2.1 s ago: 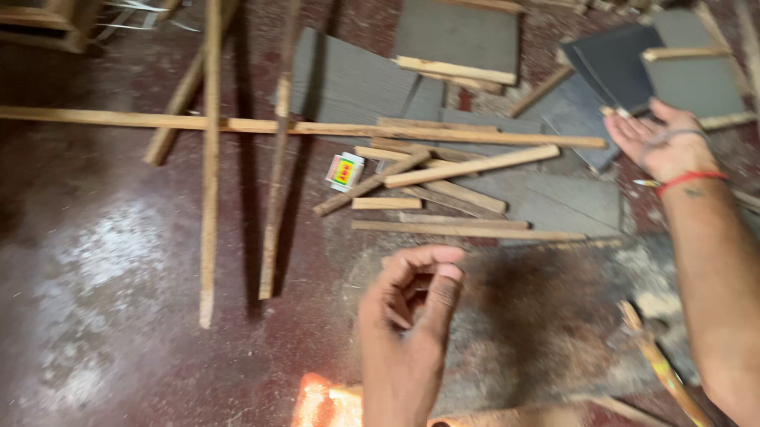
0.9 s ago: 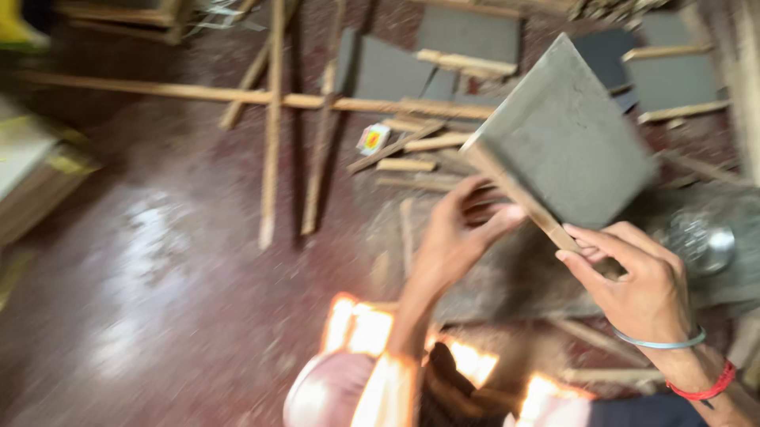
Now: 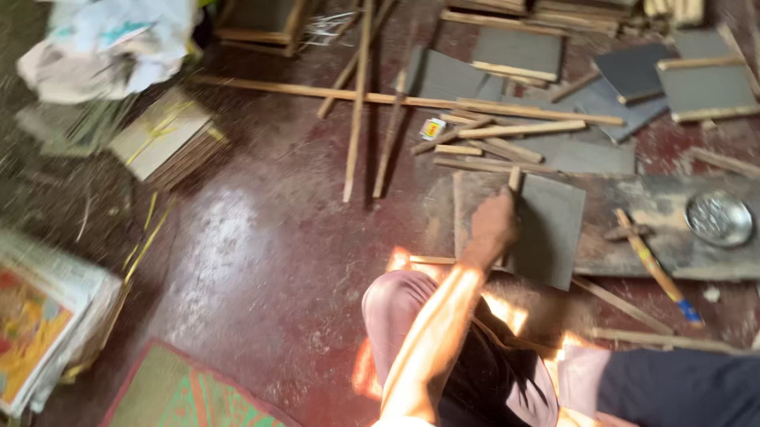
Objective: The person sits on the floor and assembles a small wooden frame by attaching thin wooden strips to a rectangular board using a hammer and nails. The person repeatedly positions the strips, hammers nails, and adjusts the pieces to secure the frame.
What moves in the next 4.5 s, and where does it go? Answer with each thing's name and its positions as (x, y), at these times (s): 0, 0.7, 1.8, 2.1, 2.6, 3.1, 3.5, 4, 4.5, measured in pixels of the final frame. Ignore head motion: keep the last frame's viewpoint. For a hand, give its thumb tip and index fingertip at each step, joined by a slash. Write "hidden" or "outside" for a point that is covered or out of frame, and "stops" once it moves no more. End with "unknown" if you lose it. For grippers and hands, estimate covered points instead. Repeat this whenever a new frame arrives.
grey rectangular board with wooden edge strip: (544, 229) (555, 217) (537, 214) (547, 211) (570, 235) (560, 241) (546, 248) (560, 262) (559, 242)
short brown wooden strip: (511, 148) (511, 148) (520, 140) (584, 168) (527, 235) (512, 238) (506, 243) (502, 254) (522, 143)
left hand: (517, 206)/(510, 200) (517, 205)/(523, 181) (494, 222)/(496, 190) (514, 204)/(509, 188) (523, 267)/(518, 238) (534, 285)/(511, 264) (527, 287)/(515, 282) (540, 307)/(530, 303) (538, 284)/(532, 288)
right hand: (582, 366)/(582, 353) (586, 286)/(584, 271) (544, 152)/(548, 142) (603, 207)/(605, 196) (532, 289)/(540, 266) (525, 292)/(526, 269) (532, 304)/(528, 284) (528, 318)/(522, 298) (568, 173)/(563, 162)

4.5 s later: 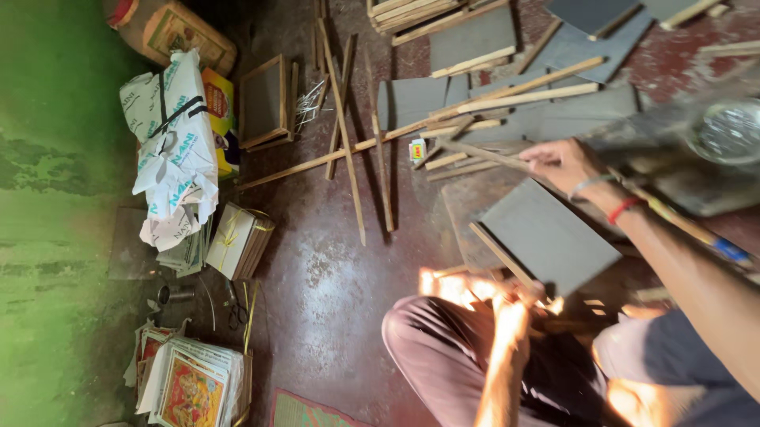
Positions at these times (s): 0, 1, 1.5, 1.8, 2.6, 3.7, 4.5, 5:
grey rectangular board with wooden edge strip: (546, 240) (539, 235) (536, 231) (537, 225) (540, 261) (543, 260) (503, 216) (515, 230)
short brown wooden strip: (484, 154) (458, 122) (454, 127) stops
short pale wooden strip: (460, 128) (460, 128) (487, 122) (506, 243) (510, 269) (551, 256) (541, 246) (543, 244)
left hand: (539, 289)/(536, 294) (536, 274)/(532, 273) (527, 276)/(524, 276) (531, 276)/(528, 275) (536, 312)/(538, 318) (522, 308)/(511, 292) (464, 210)/(465, 204) (471, 212)/(485, 201)
right hand: (532, 168)/(524, 158) (504, 131)/(497, 124) (510, 120)/(509, 121) (549, 263)/(552, 252) (574, 344)/(554, 324) (599, 308)/(603, 287) (585, 303)/(577, 285) (586, 295)/(571, 284)

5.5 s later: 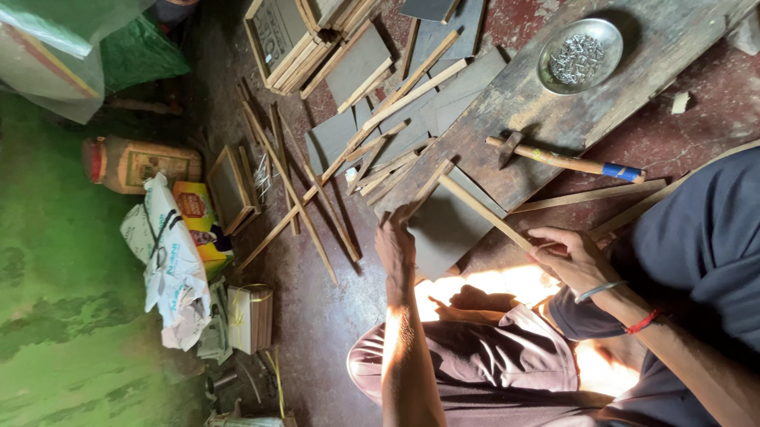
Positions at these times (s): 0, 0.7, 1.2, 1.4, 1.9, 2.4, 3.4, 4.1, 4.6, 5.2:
grey rectangular board with wooden edge strip: (446, 218) (440, 214) (440, 214) (440, 214) (440, 214) (436, 214) (407, 194) (453, 202) (444, 187) (448, 188)
short pale wooden strip: (488, 215) (449, 232) (457, 247) (456, 244) (458, 243) (447, 248) (438, 214) hidden hidden (475, 220)
left hand: (401, 216)/(406, 206) (460, 271)/(457, 263) (461, 257)/(462, 250) (456, 255)/(462, 250) (454, 254)/(460, 247) (442, 251)/(447, 248) (421, 234)/(416, 226) (419, 263)/(412, 260) (426, 247)/(424, 242) (423, 241)/(425, 245)
right hand: (533, 254)/(528, 236) (499, 207)/(474, 200) (498, 218)/(481, 213) (498, 219)/(482, 212) (492, 226)/(484, 219) (489, 235)/(480, 228) (505, 213)/(488, 203) (511, 200)/(511, 193) (501, 185)/(505, 172) (516, 182)/(517, 174)

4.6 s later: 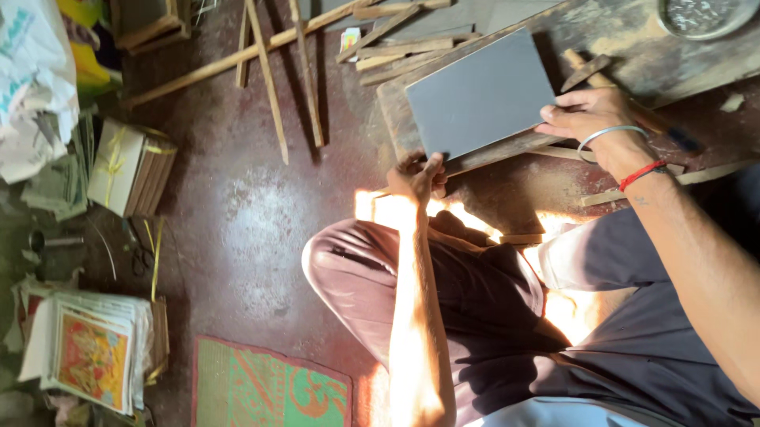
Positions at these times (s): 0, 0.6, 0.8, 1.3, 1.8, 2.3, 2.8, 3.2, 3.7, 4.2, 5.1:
left hand: (437, 156)/(430, 152) (430, 149)/(430, 156) (432, 149)/(430, 157) (432, 150)/(431, 157) (432, 147)/(433, 151) (434, 146)/(435, 148) (436, 146)/(439, 151) (434, 145)/(437, 149) (433, 145)/(436, 148) (431, 147)/(435, 152) (537, 155)/(543, 113)
right hand: (550, 113)/(553, 103) (562, 116)/(563, 110) (564, 111)/(565, 105) (564, 115)/(565, 108) (565, 115)/(567, 109) (564, 112)/(565, 107) (561, 113)/(564, 105) (564, 111)/(566, 105) (563, 107)/(568, 102) (563, 112)/(567, 108) (560, 114)/(563, 108)

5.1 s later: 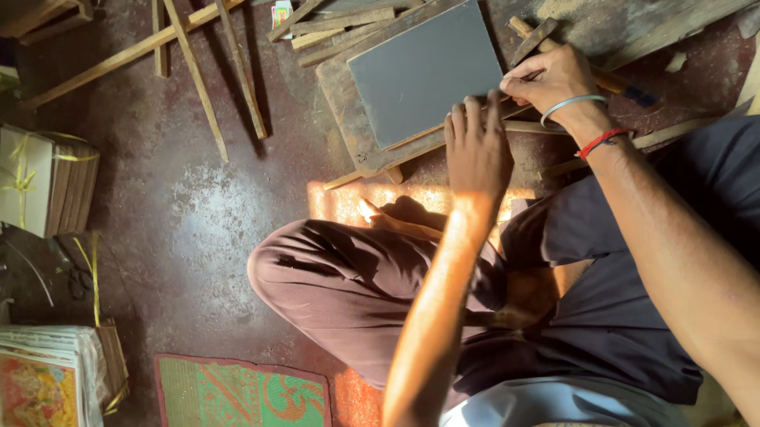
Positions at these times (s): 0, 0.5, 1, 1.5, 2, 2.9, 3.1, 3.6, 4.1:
grey rectangular board with wooden edge strip: (426, 74) (426, 69) (436, 60) (455, 62) (456, 63) (450, 68) (450, 66) (445, 66) (440, 69)
small metal nail: hidden hidden hidden hidden hidden (522, 80) (521, 78) (512, 88) (506, 90)
left hand: (486, 130)/(487, 85) (487, 130)/(489, 86) (491, 131)/(499, 77) (499, 136)/(509, 81) (502, 135)/(507, 84) (515, 96)/(503, 92) stops
right hand: (506, 84)/(508, 77) (504, 80)/(506, 72) outside outside outside (526, 79)/(525, 74) (523, 79)/(529, 66) (518, 84)/(521, 67) (569, 66)/(579, 43)

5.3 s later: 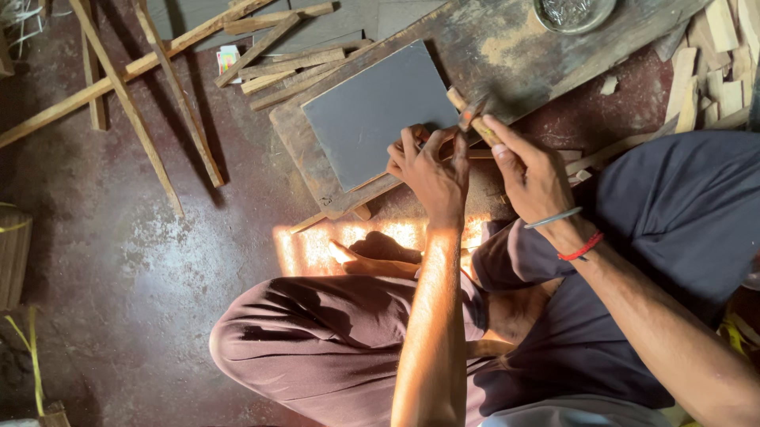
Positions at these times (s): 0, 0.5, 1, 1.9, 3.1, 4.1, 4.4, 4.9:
wooden-handled hammer with blue tape: (505, 146) (500, 137) (502, 136) (512, 132) (529, 116) (514, 140) (506, 146) (524, 131)
left hand: (468, 131)/(455, 133) (465, 135)/(453, 137) (466, 134)/(457, 133) (456, 146)/(452, 132) (440, 162)/(447, 132) (446, 153)/(449, 132) stops
right hand: (497, 145)/(489, 112) (502, 143)/(494, 112) (506, 140)/(500, 107) (511, 139)/(508, 108) (518, 129)/(519, 102) (503, 145)/(497, 116) (501, 136)/(498, 105) (515, 131)/(515, 104)

